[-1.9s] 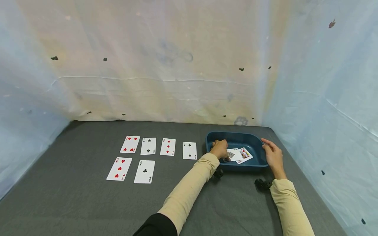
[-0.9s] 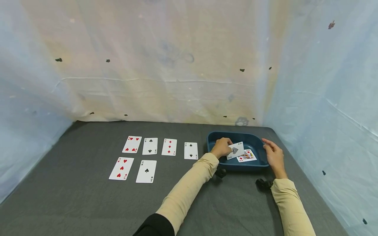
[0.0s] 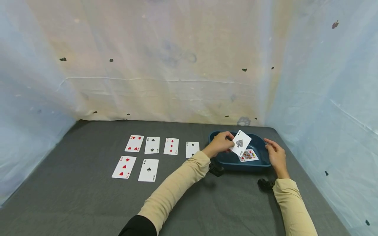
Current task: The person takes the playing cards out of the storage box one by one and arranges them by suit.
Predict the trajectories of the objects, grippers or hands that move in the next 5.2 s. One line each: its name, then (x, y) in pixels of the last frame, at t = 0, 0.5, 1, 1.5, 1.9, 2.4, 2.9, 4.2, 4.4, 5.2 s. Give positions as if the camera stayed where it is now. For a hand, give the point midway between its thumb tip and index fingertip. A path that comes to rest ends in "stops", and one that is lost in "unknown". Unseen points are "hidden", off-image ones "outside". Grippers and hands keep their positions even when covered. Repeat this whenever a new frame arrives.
ace of spades card: (240, 143) (227, 140) (215, 140) (200, 151) (195, 161) (192, 171) stops
left hand: (232, 143) (220, 141) (207, 144) (191, 154) (187, 164) (184, 174) (184, 173) (213, 145) (220, 143) (237, 145)

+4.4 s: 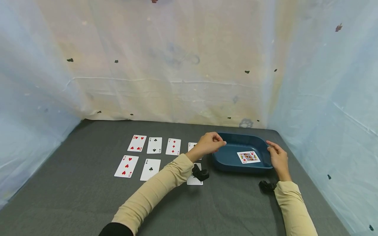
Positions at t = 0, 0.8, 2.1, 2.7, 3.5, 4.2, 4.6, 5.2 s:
king of diamonds card: (249, 157) (249, 157) (248, 156) (246, 156) (247, 156) (247, 157) (246, 155) (245, 148)
left hand: (222, 144) (239, 147) (239, 156) (238, 156) (238, 157) (239, 154) (239, 151) (237, 147)

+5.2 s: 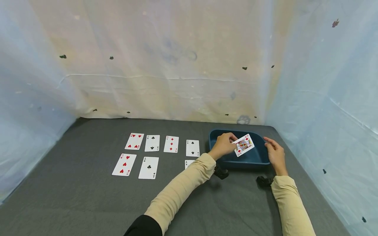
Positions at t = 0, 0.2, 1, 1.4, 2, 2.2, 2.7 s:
king of diamonds card: (243, 145) (241, 142) (229, 135) (216, 134) (195, 140) (189, 144) (176, 151)
left hand: (235, 144) (233, 143) (220, 140) (207, 140) (186, 144) (179, 148) (167, 155)

